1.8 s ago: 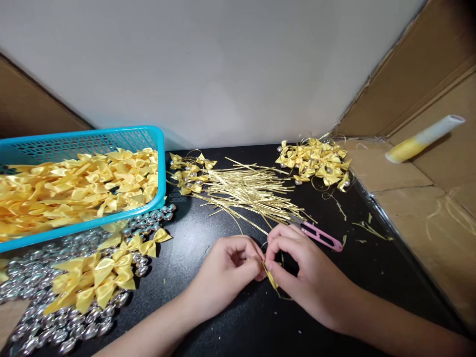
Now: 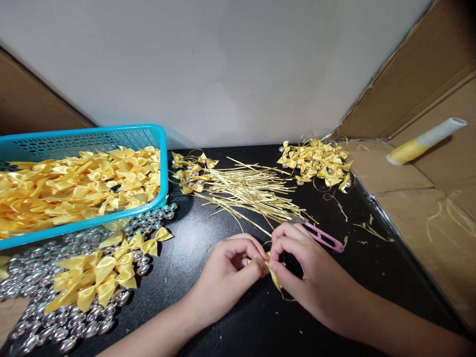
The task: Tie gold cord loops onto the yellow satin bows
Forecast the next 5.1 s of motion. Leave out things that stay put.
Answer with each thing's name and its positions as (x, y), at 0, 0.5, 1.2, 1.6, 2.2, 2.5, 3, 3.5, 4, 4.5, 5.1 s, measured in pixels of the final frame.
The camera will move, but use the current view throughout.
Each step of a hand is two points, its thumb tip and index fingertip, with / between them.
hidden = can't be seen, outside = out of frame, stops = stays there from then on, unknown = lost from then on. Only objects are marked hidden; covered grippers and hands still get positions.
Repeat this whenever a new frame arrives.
yellow satin bow: (274, 275) (273, 273) (273, 261) (273, 261) (272, 261) (268, 253) (267, 253) (270, 260) (266, 255) (270, 257) (265, 262)
thin gold cord: (286, 298) (284, 298) (267, 243) (267, 242) (266, 243) (268, 243) (272, 242) (280, 289) (279, 291) (283, 264) (283, 264)
left hand: (267, 262)/(266, 278) (267, 262)/(267, 277) (267, 261)/(265, 278) (267, 263)/(263, 274) (265, 265)/(263, 274) (264, 263)/(263, 277) (265, 259)/(264, 272) (265, 256)/(263, 269) (265, 258)/(264, 274) (263, 255)/(260, 269) (258, 264)/(258, 280)
right hand: (275, 260)/(274, 271) (276, 260)/(274, 271) (270, 262)/(267, 266) (272, 263)/(266, 266) (270, 256)/(267, 265) (269, 255)/(269, 266) (274, 258)/(273, 271) (281, 261)/(279, 268) (270, 252)/(267, 261) (268, 251)/(265, 259) (268, 263)/(265, 262)

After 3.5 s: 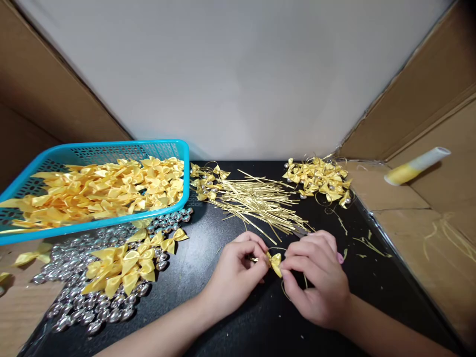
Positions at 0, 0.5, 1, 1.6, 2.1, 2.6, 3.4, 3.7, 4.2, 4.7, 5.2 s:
yellow satin bow: (275, 263) (271, 259) (275, 260) (271, 266) (271, 264) (273, 264) (272, 260) (272, 259) (273, 260) (275, 266) (277, 276)
thin gold cord: (284, 289) (283, 292) (287, 267) (287, 268) (271, 247) (271, 246) (301, 276) (299, 275) (297, 280) (297, 271) (292, 300)
left hand: (270, 259)/(269, 271) (271, 262)/(270, 275) (269, 259)/(266, 271) (264, 267)/(263, 281) (265, 272)/(271, 277) (265, 269)/(272, 275) (264, 262)/(264, 274) (264, 267)/(270, 272) (265, 273)/(274, 271) (269, 277)/(278, 280) (274, 279)/(277, 276)
right hand: (285, 263)/(283, 269) (275, 256)/(272, 263) (274, 255)/(270, 262) (273, 266)/(270, 265) (278, 263)/(279, 275) (275, 265)/(276, 271) (276, 263)/(276, 269) (280, 270)/(274, 265) (275, 272)/(272, 264) (268, 271)/(280, 275) (285, 272)/(274, 278)

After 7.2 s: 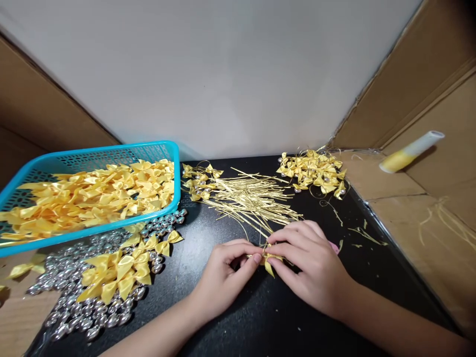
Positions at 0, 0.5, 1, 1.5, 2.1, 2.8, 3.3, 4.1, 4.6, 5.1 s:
yellow satin bow: (269, 263) (267, 259) (268, 259) (265, 255) (265, 259) (282, 269) (308, 280) (298, 218) (303, 211) (303, 207)
thin gold cord: (279, 258) (285, 263) (281, 259) (287, 259) (303, 225) (298, 271) outside (272, 333) (272, 339) (268, 331)
left hand: (262, 255)/(270, 259) (263, 259)/(268, 263) (260, 255)/(263, 264) (257, 253)/(257, 267) (259, 259)/(255, 270) (278, 258)/(273, 289) (335, 210)/(310, 185) (306, 210)/(291, 198) (300, 206)/(298, 200) (298, 201)/(288, 208)
right hand: (270, 256)/(266, 258) (275, 257)/(273, 265) (290, 258)/(291, 271) (316, 250)/(320, 270) (359, 172)/(367, 179) (296, 272)/(283, 244) (303, 249)/(297, 254) (314, 203)/(314, 207) (342, 201)/(384, 216) unknown

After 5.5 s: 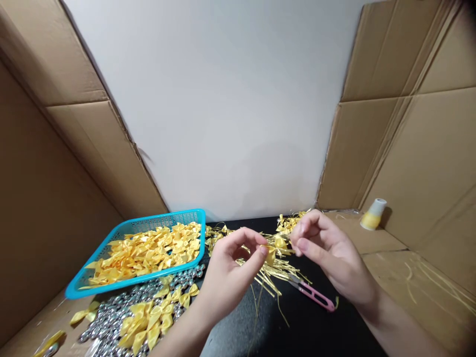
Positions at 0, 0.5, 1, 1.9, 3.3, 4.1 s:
yellow satin bow: (275, 246) (276, 250) (270, 243) (270, 249) (248, 245) (261, 289)
thin gold cord: (257, 312) (257, 313) (255, 300) (256, 293) (275, 232) (278, 263)
left hand: (267, 246)/(267, 250) (265, 247)/(266, 251) (260, 242)/(260, 248) (258, 249)/(258, 258) (241, 241)/(242, 243) (252, 284)/(288, 267)
right hand: (295, 236)/(299, 237) (298, 247)/(306, 265) (319, 216)/(325, 236) (322, 210)/(317, 208) (301, 214)/(299, 224) (312, 224)/(312, 233)

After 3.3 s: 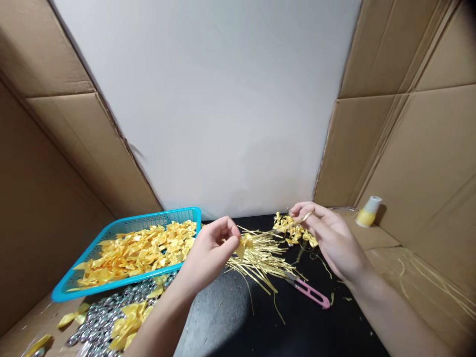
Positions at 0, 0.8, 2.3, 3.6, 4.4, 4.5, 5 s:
yellow satin bow: (244, 244) (257, 290) (275, 297) (251, 285) (219, 280) (234, 274) (214, 270)
thin gold cord: (271, 231) (274, 263) (273, 278) (261, 267) (242, 235) (239, 249) (233, 233)
left hand: (237, 240)/(237, 242) (248, 284)/(284, 266) (270, 259)/(259, 277) (268, 255)/(263, 272) (244, 227)/(239, 241) (243, 226)/(240, 238) (233, 220)/(227, 235)
right hand: (298, 213)/(296, 222) (309, 222)/(309, 231) (282, 246)/(299, 270) (273, 261)/(270, 264) (255, 276)/(249, 250) (245, 296)/(239, 263) (260, 274)/(255, 259)

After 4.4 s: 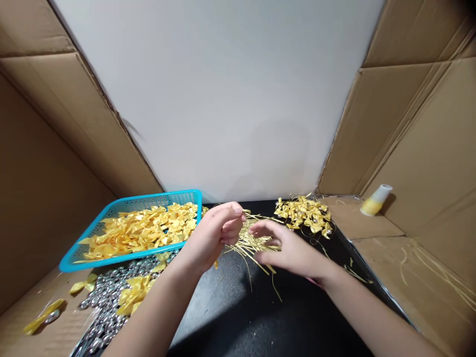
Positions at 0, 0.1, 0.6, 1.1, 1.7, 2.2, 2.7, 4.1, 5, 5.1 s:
yellow satin bow: (217, 262) (233, 257) (211, 252) (227, 282) (237, 285) (266, 246) (280, 244) (268, 313) (271, 329) (271, 322)
thin gold cord: (242, 218) (239, 232) (232, 215) (240, 247) (297, 219) (337, 209) (350, 216) (281, 315) (288, 333) (286, 334)
left hand: (244, 210)/(238, 224) (243, 209)/(240, 221) (233, 202)/(226, 218) (240, 213)/(240, 222) (258, 231)/(254, 245) (261, 235)/(257, 247) (269, 246)/(269, 255) (266, 311)/(249, 324) (262, 308)/(250, 317) (263, 306)/(254, 318)
right hand: (254, 259)/(249, 233) (243, 276)/(238, 245) (259, 256)/(254, 242) (241, 259)/(242, 261) (345, 187)/(365, 216) (411, 163)/(436, 201) outside (279, 305)/(283, 321) (282, 338)/outside (281, 335)/outside

